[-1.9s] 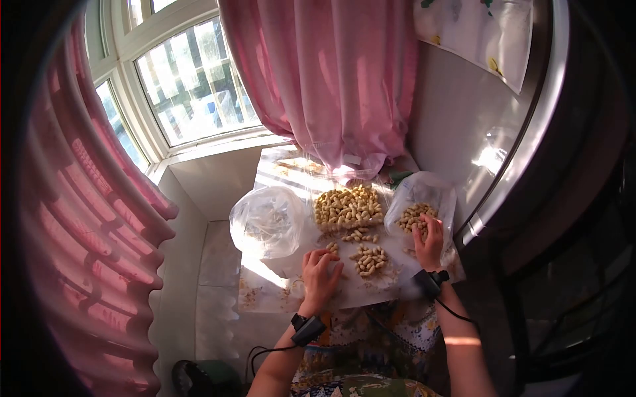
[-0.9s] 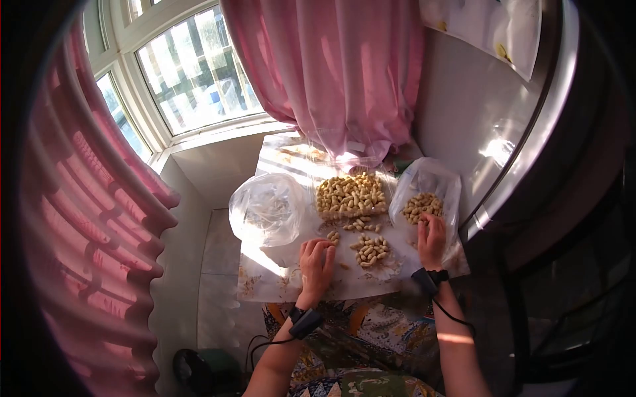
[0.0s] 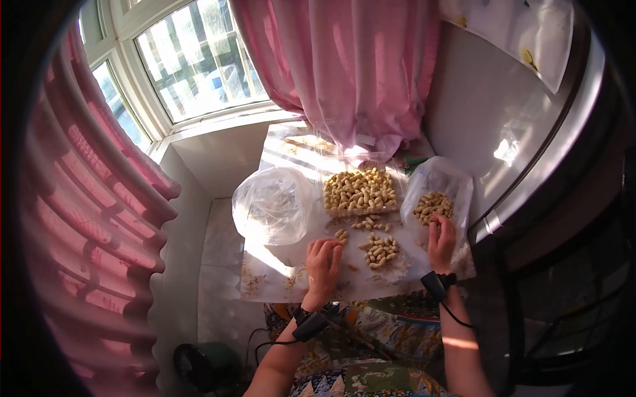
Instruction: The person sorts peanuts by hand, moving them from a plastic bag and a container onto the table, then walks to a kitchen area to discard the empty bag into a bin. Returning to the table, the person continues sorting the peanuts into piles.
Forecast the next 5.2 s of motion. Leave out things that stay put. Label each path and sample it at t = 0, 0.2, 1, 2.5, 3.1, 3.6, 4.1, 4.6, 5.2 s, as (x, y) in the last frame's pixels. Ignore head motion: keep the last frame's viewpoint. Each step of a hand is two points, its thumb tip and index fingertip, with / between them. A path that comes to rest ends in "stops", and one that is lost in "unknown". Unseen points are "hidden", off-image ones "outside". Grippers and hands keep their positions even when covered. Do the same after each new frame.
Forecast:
few peanuts in shells: (341, 236) (341, 236) (341, 236) (343, 233) (348, 241) (352, 248) stops
left hand: (338, 247)/(339, 246) (337, 247)/(338, 239) (344, 256)/(347, 244) (355, 257)/(350, 236) (360, 259)/(351, 241) (343, 255)/(346, 245) (344, 255)/(345, 245) (344, 253)/(341, 246) (343, 251)/(339, 246)
right hand: (433, 224)/(435, 218) (432, 227)/(434, 219) (381, 245)/(386, 231) (377, 249)/(381, 235) stops

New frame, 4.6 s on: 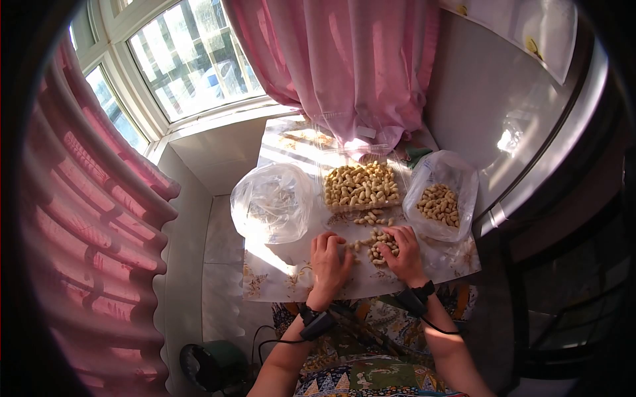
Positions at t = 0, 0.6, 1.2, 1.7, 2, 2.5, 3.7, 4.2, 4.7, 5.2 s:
left hand: (346, 250)/(343, 242) (345, 248)/(341, 243) (355, 259)/(360, 250) (349, 251)/(348, 242) (358, 255)/(359, 241) (352, 252)/(354, 245) (352, 251)/(354, 246) (351, 252)/(353, 246) (352, 267)/(358, 250) (356, 261)/(363, 248)
right hand: (380, 245)/(386, 230) (380, 245)/(385, 230) (371, 263)/(368, 252) (378, 249)/(382, 242) (377, 250)/(380, 242) (377, 249)/(380, 242) (378, 249)/(380, 241) (382, 227)/(386, 221) (377, 231)/(376, 221) (379, 247)/(379, 237)

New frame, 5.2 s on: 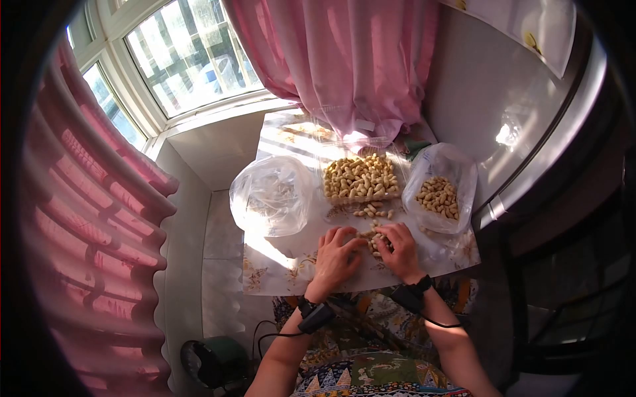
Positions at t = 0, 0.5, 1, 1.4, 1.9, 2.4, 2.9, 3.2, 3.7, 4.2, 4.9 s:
left hand: (356, 254)/(363, 240) (357, 250)/(360, 243) (358, 250)/(357, 241) (358, 252)/(353, 242) (359, 252)/(355, 239) (353, 252)/(354, 243) stops
right hand: (378, 239)/(378, 229) (375, 243)/(375, 232) (368, 250)/(363, 237) (368, 251)/(363, 241) (377, 240)/(379, 232) (378, 193)/(380, 187) (378, 214)/(382, 211) (397, 217)/(402, 211) (392, 235)/(393, 226) (388, 238)/(390, 228) (372, 229)/(370, 216)

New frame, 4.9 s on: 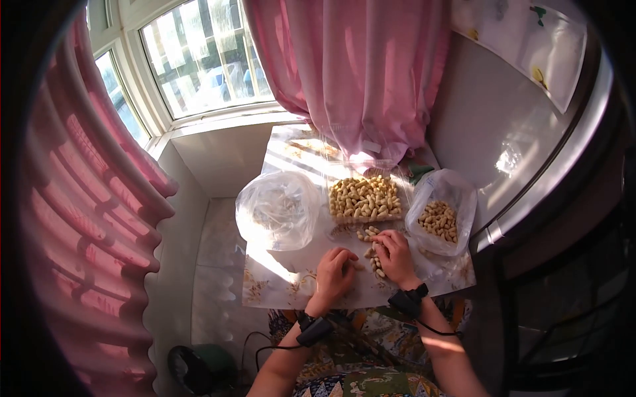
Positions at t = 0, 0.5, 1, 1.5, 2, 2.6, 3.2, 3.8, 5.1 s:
right hand: (375, 248)/(374, 236) (380, 248)/(373, 243) (398, 249)/(395, 244) (401, 252)/(399, 248) (398, 252)/(399, 243) (394, 253)/(396, 240) (398, 250)/(398, 238) (392, 256)/(394, 248) (392, 255)/(394, 250)

